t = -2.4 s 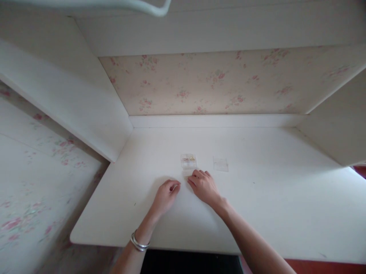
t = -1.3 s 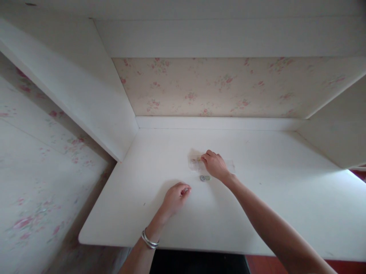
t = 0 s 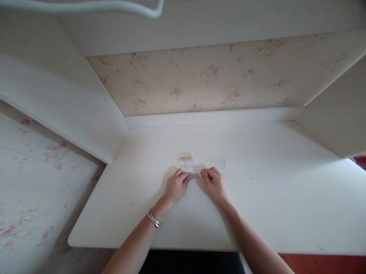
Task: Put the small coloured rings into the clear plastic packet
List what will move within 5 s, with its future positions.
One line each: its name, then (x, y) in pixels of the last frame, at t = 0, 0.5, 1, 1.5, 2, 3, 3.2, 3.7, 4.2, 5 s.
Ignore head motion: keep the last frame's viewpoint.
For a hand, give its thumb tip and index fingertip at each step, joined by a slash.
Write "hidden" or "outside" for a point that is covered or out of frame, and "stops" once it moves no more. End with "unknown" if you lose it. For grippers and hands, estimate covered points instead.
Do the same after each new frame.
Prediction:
left hand: (190, 177)/(192, 176) (184, 165)/(185, 164) (179, 175)/(181, 177) (178, 179)/(180, 180) (176, 180)/(179, 181) (193, 180)/(194, 179) (193, 180)/(194, 180) (186, 172)/(187, 171) (180, 167)/(182, 165) (174, 178)/(177, 179)
right hand: (203, 173)/(200, 173) (194, 180)/(191, 177) (194, 179)/(192, 179) (195, 174)/(192, 173) (185, 165)/(184, 166) (210, 173)/(207, 172) (210, 173)/(207, 172) (211, 172)/(208, 172) (209, 174)/(206, 174) (190, 183)/(189, 186)

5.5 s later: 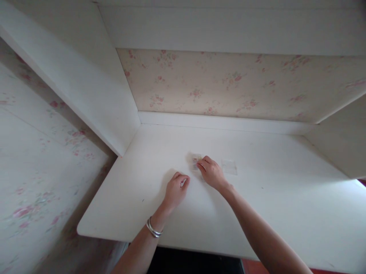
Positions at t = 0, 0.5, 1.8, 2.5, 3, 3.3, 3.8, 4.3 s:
small dark ring: (204, 180) (204, 180) (204, 181) (196, 165) hidden hidden hidden hidden
small dark ring: (202, 178) (202, 178) (202, 178) (202, 178) (200, 173) (199, 170) (197, 166) hidden
left hand: (188, 179)/(190, 180) (191, 182)/(193, 183) (205, 184)/(205, 185) (196, 165)/(196, 166) (186, 177)/(186, 177) (185, 178)/(187, 180) (184, 179)/(186, 180) (191, 181)/(193, 182)
right hand: (198, 164)/(196, 166) (217, 167)/(214, 168) (223, 175)/(219, 175) (222, 178)/(217, 178) (207, 181)/(205, 185) (204, 180)/(203, 183) (199, 165)/(197, 167) (221, 172)/(218, 173)

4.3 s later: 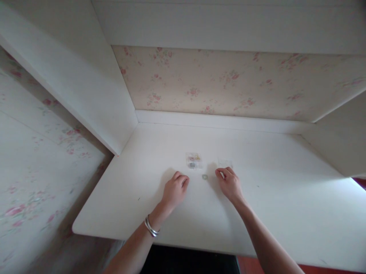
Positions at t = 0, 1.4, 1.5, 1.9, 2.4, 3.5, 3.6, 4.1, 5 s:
left hand: (188, 180)/(189, 181) (202, 164)/(203, 164) (201, 164)/(202, 164) (191, 174)/(192, 175) (191, 177)/(192, 178) (210, 181)/(210, 181) (209, 180)/(210, 182) (203, 167)/(203, 168) (191, 164)/(189, 160)
right hand: (217, 171)/(215, 172) (219, 176)/(214, 177) (219, 177)/(214, 177) (212, 180)/(208, 181) (208, 168)/(205, 168) (223, 174)/(219, 174) (223, 174)/(219, 174) (225, 174)/(220, 174) (223, 167)/(231, 159)

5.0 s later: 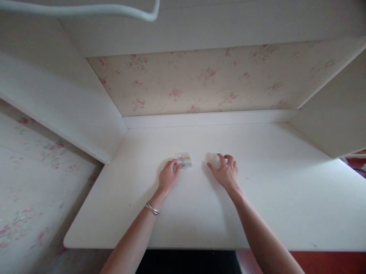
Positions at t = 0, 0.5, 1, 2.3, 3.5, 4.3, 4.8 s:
clear plastic compartment box: (184, 161) (185, 162) (186, 163) (183, 168) stops
clear plastic lid: (214, 161) (208, 158) (193, 160) (185, 163) stops
right hand: (210, 163)/(217, 154) (207, 160)/(209, 153) (192, 167)/(199, 163) (190, 168)/(188, 160) (187, 175)/(186, 161) stops

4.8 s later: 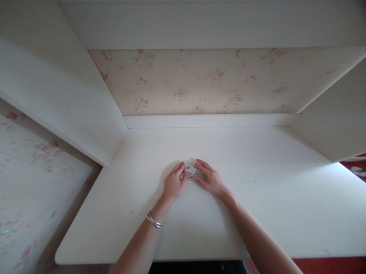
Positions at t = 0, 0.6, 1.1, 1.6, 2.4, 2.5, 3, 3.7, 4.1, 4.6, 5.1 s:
clear plastic compartment box: (190, 171) (190, 172) (191, 173) (191, 173) (191, 173) (191, 173) (191, 174) (190, 174) (190, 175) (194, 175) (251, 157)
clear plastic lid: (190, 167) (190, 168) (191, 169) (191, 169) (191, 170) (191, 170) (191, 171) (190, 172) (190, 173) (194, 173) (251, 154)
left hand: (188, 173)/(187, 163) (190, 180)/(185, 163) (190, 181)/(186, 163) (192, 184)/(186, 163) (189, 182)/(186, 163) (189, 182)/(186, 163) (190, 182)/(187, 164) (191, 181)/(189, 167) (191, 184)/(188, 165) (182, 182)/(189, 168) (184, 179)/(189, 173)
right hand: (195, 178)/(194, 164) (195, 179)/(194, 163) (196, 180)/(195, 164) (197, 181)/(195, 164) (196, 181)/(195, 165) (196, 181)/(195, 165) (196, 181)/(195, 166) (197, 177)/(194, 167) (197, 176)/(196, 164) (194, 184)/(194, 167) (246, 156)/(249, 150)

